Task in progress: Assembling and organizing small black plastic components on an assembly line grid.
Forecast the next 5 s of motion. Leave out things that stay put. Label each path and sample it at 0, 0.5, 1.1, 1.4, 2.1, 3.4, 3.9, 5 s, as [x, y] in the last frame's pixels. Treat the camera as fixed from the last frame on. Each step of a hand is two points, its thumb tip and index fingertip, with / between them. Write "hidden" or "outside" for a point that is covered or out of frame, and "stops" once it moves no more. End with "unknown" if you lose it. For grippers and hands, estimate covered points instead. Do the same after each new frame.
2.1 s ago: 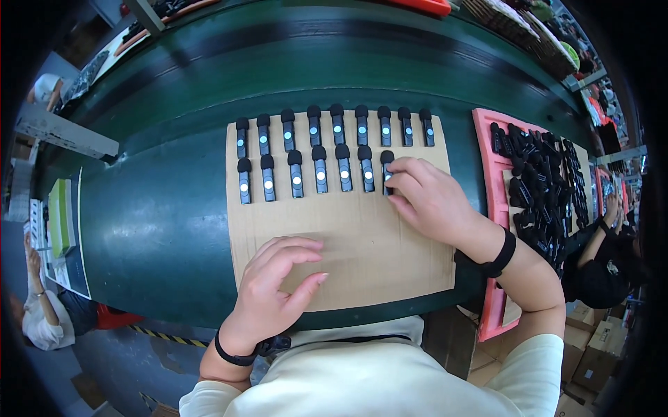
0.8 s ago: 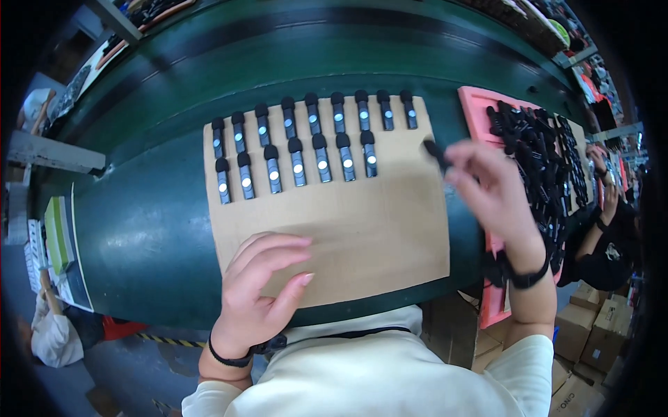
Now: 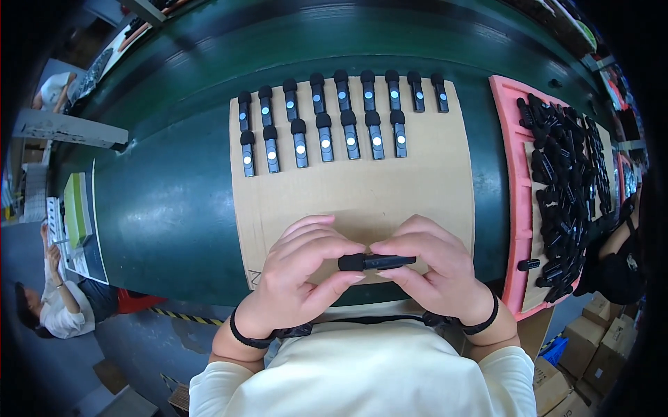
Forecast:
black clip-on microphone: [377, 262] [372, 260] [369, 261] [368, 260] [432, 154] [425, 133] stops
black clip-on microphone: hidden hidden hidden hidden hidden [525, 112] [519, 118] [374, 262]
left hand: [358, 276]/[358, 251] [359, 269]/[362, 246] [361, 268]/[364, 248] [361, 266]/[360, 246] [346, 260]/[341, 231] [343, 262]/[339, 232] [343, 261]/[339, 231] [366, 281]/[355, 246]
right hand: [381, 271]/[375, 246] [376, 268]/[379, 243] [376, 265]/[380, 246] [378, 270]/[383, 252] [440, 173]/[443, 157] [523, 120]/[532, 112] [512, 126]/[516, 119] [374, 273]/[373, 247]

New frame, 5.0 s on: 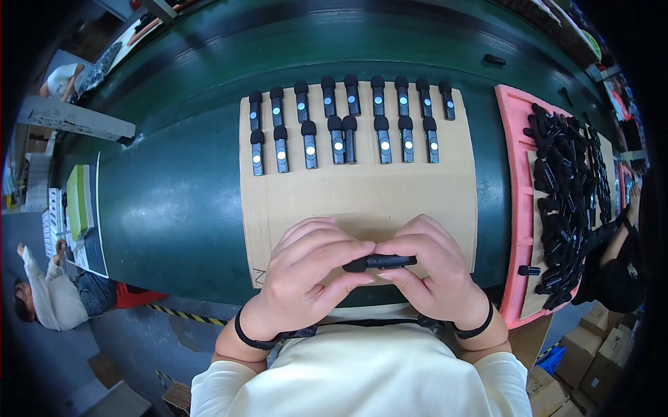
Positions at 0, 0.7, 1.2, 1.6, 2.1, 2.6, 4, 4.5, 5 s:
black clip-on microphone: [380, 263] [377, 260] [376, 262] [375, 261] [388, 255] [460, 151] [453, 140] stops
black clip-on microphone: [495, 59] [495, 59] [495, 59] [495, 59] [495, 59] [495, 59] [391, 35] [361, 94] [372, 292]
left hand: [372, 282]/[362, 246] [363, 270]/[367, 245] [365, 269]/[368, 248] [364, 269]/[364, 246] [366, 268]/[366, 243] [343, 259]/[341, 234] [305, 243]/[299, 234] [307, 248]/[299, 230] [372, 277]/[368, 248]
right hand: [380, 274]/[380, 248] [380, 266]/[386, 242] [378, 267]/[386, 245] [383, 268]/[385, 253] [398, 263]/[398, 242] [467, 173]/[468, 160] [409, 45]/[405, 34] [428, 132]/[416, 108] [395, 273]/[390, 242]

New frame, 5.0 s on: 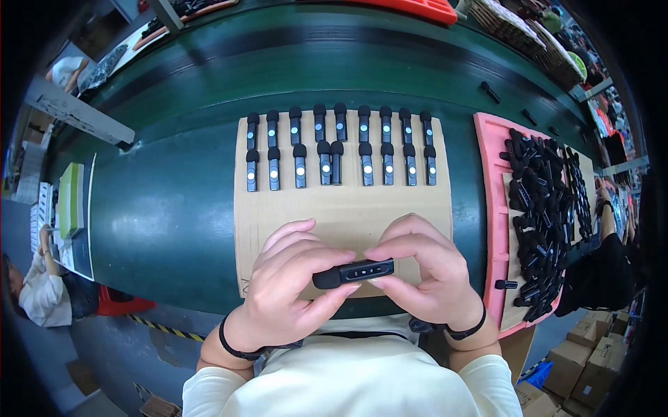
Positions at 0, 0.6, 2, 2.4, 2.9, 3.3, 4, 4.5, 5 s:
black clip-on microphone: [354, 273] [358, 266] [359, 269] [354, 272] [356, 275] [354, 274] [235, 230] [254, 224] [253, 213]
left hand: [353, 284]/[350, 256] [356, 284]/[351, 257] [350, 280]/[353, 257] [350, 280]/[349, 260] [351, 281]/[357, 261] [342, 281]/[347, 264] [235, 244]/[234, 229] [252, 249]/[253, 230] [250, 240]/[249, 215]
right hand: [374, 281]/[369, 251] [369, 282]/[374, 244] [362, 278]/[369, 253] [361, 277]/[365, 258] [361, 283]/[362, 265] [360, 293]/[353, 271] [362, 278]/[352, 269] [362, 268]/[356, 258] [359, 269]/[354, 259]

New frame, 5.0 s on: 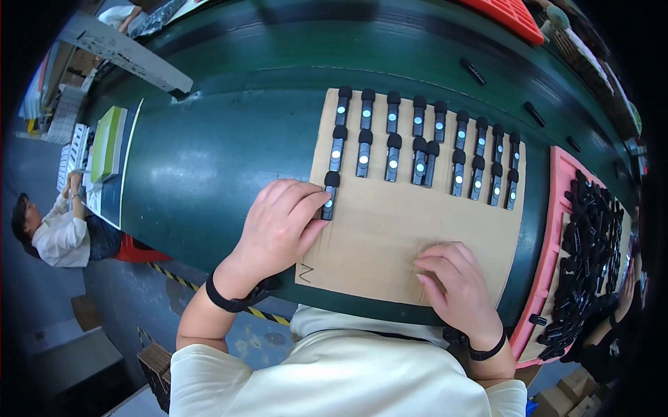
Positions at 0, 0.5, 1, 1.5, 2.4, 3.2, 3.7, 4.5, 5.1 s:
black clip-on microphone: [473, 71] [473, 71] [473, 71] [430, 50] [399, 248] [410, 289] [404, 289] [399, 291] [357, 232]
black clip-on microphone: [534, 114] [534, 114] [517, 104] [508, 102] [531, 267] [478, 305] [472, 308] [462, 317] [454, 293]
left hand: [317, 223]/[325, 198] [310, 153]/[322, 123] [357, 39]/[364, 28] [410, 56]/[418, 47] [368, 244]/[376, 224] [390, 298]/[390, 272] [396, 300]/[399, 271] [398, 300]/[407, 279] [339, 244]/[350, 228]
right hand: [423, 277]/[423, 266] [521, 223]/[523, 217] [521, 116]/[525, 110] [510, 110]/[512, 101] [503, 277]/[507, 245] [421, 299]/[433, 279] [417, 300]/[431, 277] [410, 300]/[420, 289] [426, 282]/[432, 272]

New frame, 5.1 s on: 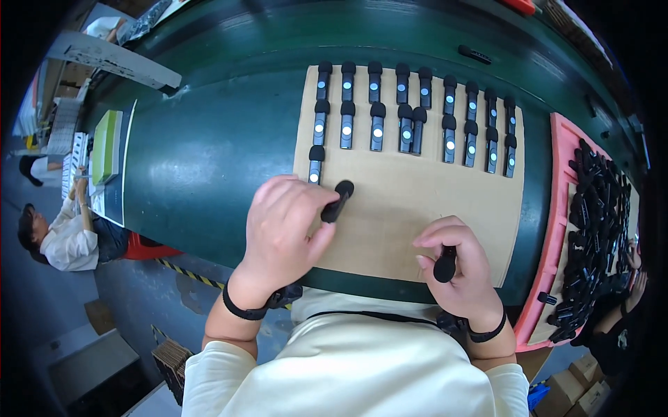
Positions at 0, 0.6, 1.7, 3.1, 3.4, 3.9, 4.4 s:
black clip-on microphone: [337, 201] [342, 187] [340, 173] stops
black clip-on microphone: [446, 264] [441, 260] [401, 259] [398, 261] [394, 261] [383, 243] [366, 193]
left hand: [327, 219]/[336, 200] [330, 216]/[339, 195] [380, 270]/[382, 243] [384, 268]/[390, 246] [385, 270]/[389, 246] [357, 250]/[358, 230] [262, 199]/[256, 189]
right hand: [422, 257]/[426, 244] [425, 255]/[424, 246] [401, 267]/[405, 247] [402, 270]/[405, 246] [405, 270]/[407, 249] [398, 254]/[396, 235] [382, 223]/[371, 207]

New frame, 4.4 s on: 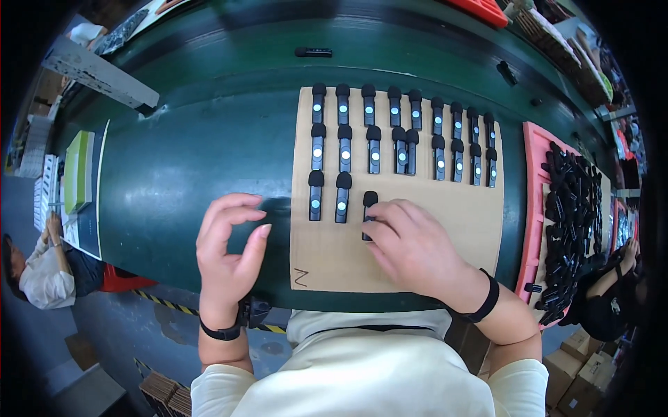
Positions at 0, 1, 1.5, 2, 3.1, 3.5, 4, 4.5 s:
black clip-on microphone: [369, 215] [372, 199] stops
black clip-on microphone: [313, 52] [313, 52] [265, 49] [300, 97] [398, 272] stops
black clip-on microphone: [506, 73] [506, 73] [483, 54] [537, 162] [457, 265] stops
left hand: [263, 227]/[258, 217] [246, 77]/[244, 68] [255, 68]/[257, 54] [237, 141]/[241, 123] [385, 282]/[398, 258] stops
right hand: [382, 241]/[373, 226] [508, 94]/[508, 83] [486, 69]/[490, 62] [515, 189]/[516, 170] [442, 275]/[453, 253] stops

